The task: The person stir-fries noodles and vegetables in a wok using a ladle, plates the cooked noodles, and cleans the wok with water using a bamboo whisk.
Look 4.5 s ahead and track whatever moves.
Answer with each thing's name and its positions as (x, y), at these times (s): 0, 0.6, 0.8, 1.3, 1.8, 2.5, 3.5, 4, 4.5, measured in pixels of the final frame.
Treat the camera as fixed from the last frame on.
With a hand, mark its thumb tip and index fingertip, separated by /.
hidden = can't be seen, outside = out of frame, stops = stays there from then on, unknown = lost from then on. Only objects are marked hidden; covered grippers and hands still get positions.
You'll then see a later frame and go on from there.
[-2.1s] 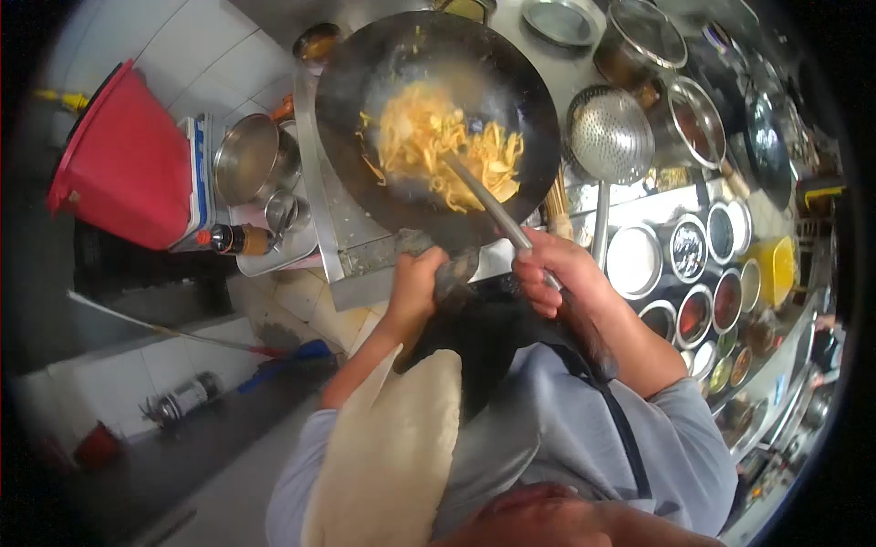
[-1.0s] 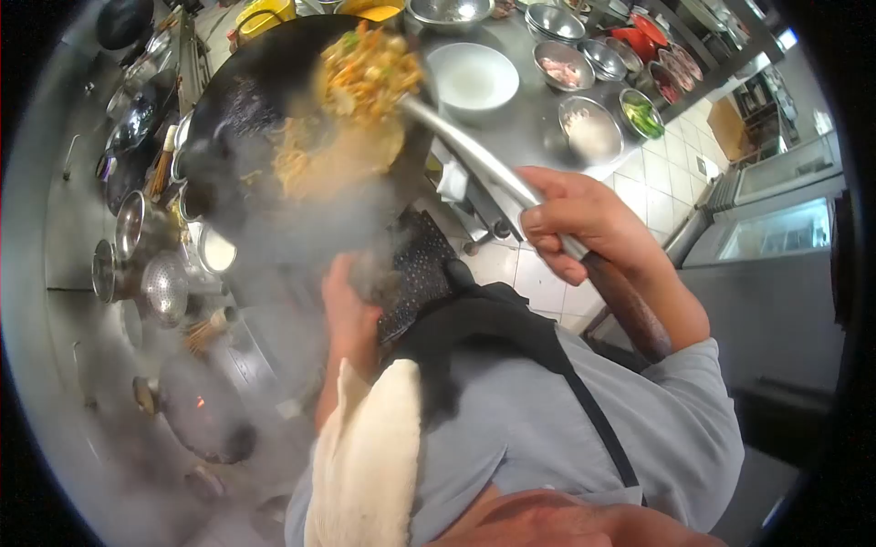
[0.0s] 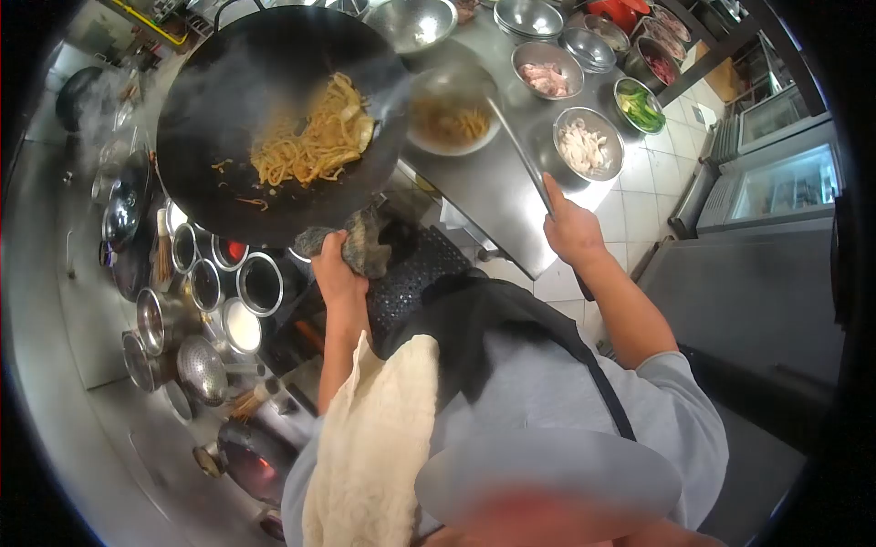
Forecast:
large black wok: (282, 126) (299, 92) (310, 76) (325, 71) (331, 72) (327, 69) (332, 65) stops
long metal ladle with wooden handle: (517, 148) (419, 56) (447, 53) (532, 105) (492, 66) (504, 82) (519, 95) (515, 101) (547, 106)
dark gray rag: (356, 246) (368, 202) (384, 185) (395, 176) (395, 181) (392, 170) (394, 166) stops
stir-fried noodles with vegetables: (315, 137) (331, 94) (343, 81) (371, 88) (387, 89) (399, 93) (426, 103) (446, 111) (453, 109)
left hand: (341, 233)/(342, 224) (361, 195)/(356, 182) (375, 172)/(368, 159) (384, 164)/(378, 153) (387, 171)/(381, 161) (382, 159)/(375, 148) (382, 152)/(373, 142) (378, 146)/(370, 135) (375, 149)/(368, 137)
right hand: (552, 224)/(549, 179) (501, 141)/(481, 92) (523, 133)/(504, 88) (613, 179)/(590, 134) (566, 130)/(542, 87) (583, 149)/(558, 107) (591, 156)/(569, 115) (593, 150)/(565, 114) (626, 169)/(604, 132)

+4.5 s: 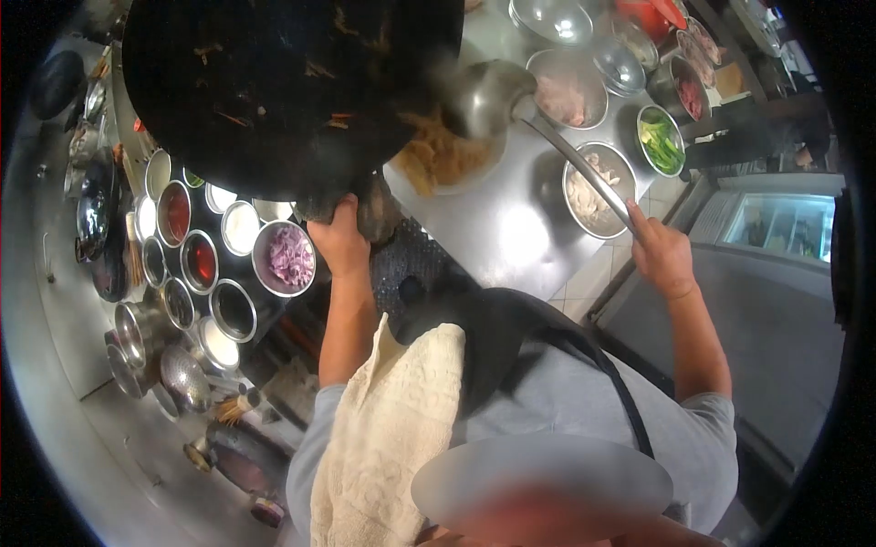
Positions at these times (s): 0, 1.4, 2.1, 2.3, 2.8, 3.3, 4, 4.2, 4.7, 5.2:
large black wok: (292, 79) (279, 92) (260, 119) (261, 130) (214, 166) (197, 306) (245, 460) (246, 459) (244, 463) (240, 455)
long metal ladle with wooden handle: (564, 148) (437, 133) (516, 126) (563, 133) (514, 225) (529, 172) (197, 455) (191, 448) (192, 446) (159, 384)
dark gray rag: (367, 212) (362, 235) (353, 258) (350, 271) (352, 326) (314, 406) (292, 467) (284, 461) (267, 451) (295, 454)
left hand: (349, 198)/(340, 180) (345, 221)/(333, 202) (333, 246)/(319, 229) (331, 255)/(315, 239) (303, 317)/(299, 305) (292, 407)/(294, 396) (287, 463)/(287, 457) (283, 460)/(280, 454) (271, 455)/(270, 449) (293, 459)/(293, 448)
right hand: (638, 240)/(625, 199) (589, 204)/(549, 163) (629, 195)/(600, 157) (661, 215)/(639, 179) (592, 329)/(578, 282) (573, 294)/(569, 247) (252, 447)/(242, 437) (213, 432)/(202, 426) (198, 438)/(198, 436) (176, 374)/(171, 367)

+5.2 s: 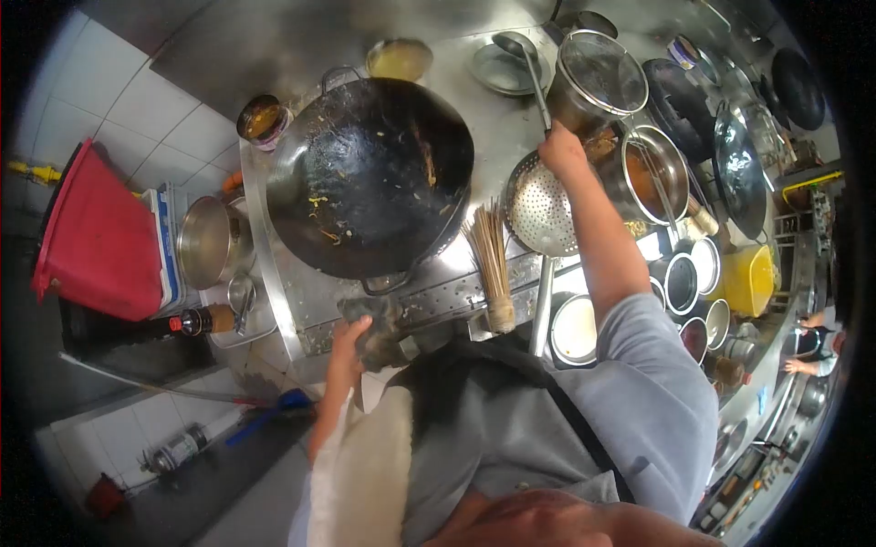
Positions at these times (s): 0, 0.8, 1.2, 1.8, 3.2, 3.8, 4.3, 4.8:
long metal ladle with wooden handle: (537, 85) (545, 173) (497, 262) (535, 90) (384, 294) (318, 295) (276, 281) (269, 278)
dark gray rag: (375, 332) (392, 299) (384, 302) (367, 375) (343, 366) (351, 369) stops
bamboo whisk: (491, 267) (491, 267) (491, 267) (491, 267) (491, 267) (491, 267) (487, 280) (392, 177)
left hand: (363, 315)/(376, 310) (374, 282)/(386, 278) (366, 288)/(376, 284) (352, 363)/(363, 357) (347, 373)/(319, 357) (328, 348)/(338, 335) (244, 340)/(244, 304) (236, 322)/(236, 298)
right hand: (543, 140)/(550, 128) (609, 243)/(577, 227) (566, 380)/(554, 327) (540, 132)/(543, 135) (424, 329)/(423, 336) (366, 341)/(366, 313) (485, 329)/(502, 291) (424, 162)/(414, 156)

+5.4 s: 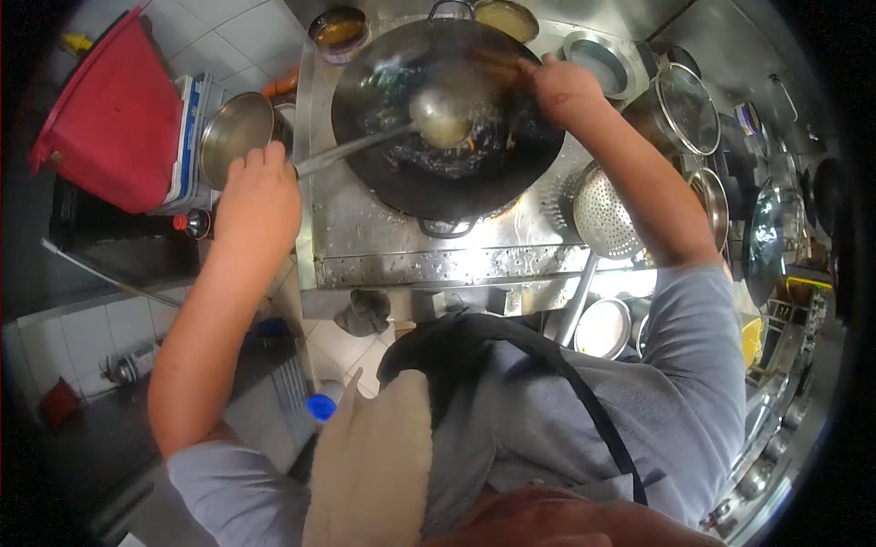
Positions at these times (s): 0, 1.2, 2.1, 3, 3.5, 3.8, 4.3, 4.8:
long metal ladle with wooden handle: (363, 142) (240, 164) (231, 151) stops
dark gray rag: (364, 312) (364, 312) (364, 312) (365, 331) (402, 285) (465, 244) (448, 245) (438, 246)
bamboo whisk: (500, 71) (460, 152) (426, 94) (414, 128) (401, 137) (522, 97) (518, 92) (412, 94)
left hand: (283, 190)/(281, 168) (275, 243)/(271, 247) (241, 208)/(228, 207) (349, 329)/(363, 309) (377, 276)/(399, 275) (433, 237)/(457, 234) (425, 220)/(437, 215) (424, 220)/(435, 219)
right hand: (542, 88)/(526, 68) (524, 191)/(513, 142) (464, 119)/(469, 122) (462, 149)/(452, 130) (449, 146)/(447, 130) (564, 124)/(564, 117) (558, 133)/(560, 130) (450, 127)/(448, 119)

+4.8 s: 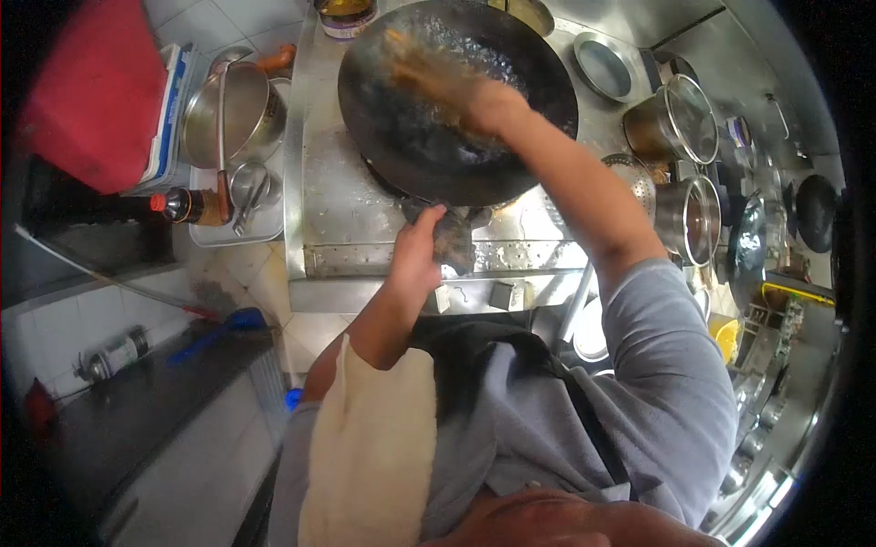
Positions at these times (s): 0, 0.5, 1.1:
dark gray rag: (449, 237) (454, 239) (466, 243)
bamboo whisk: (433, 74) (442, 72) (408, 103)
left hand: (440, 209)/(449, 208) (448, 212)/(453, 210) (457, 215)/(463, 215)
right hand: (470, 113)/(466, 104) (494, 108)/(493, 97) (471, 138)/(458, 120)

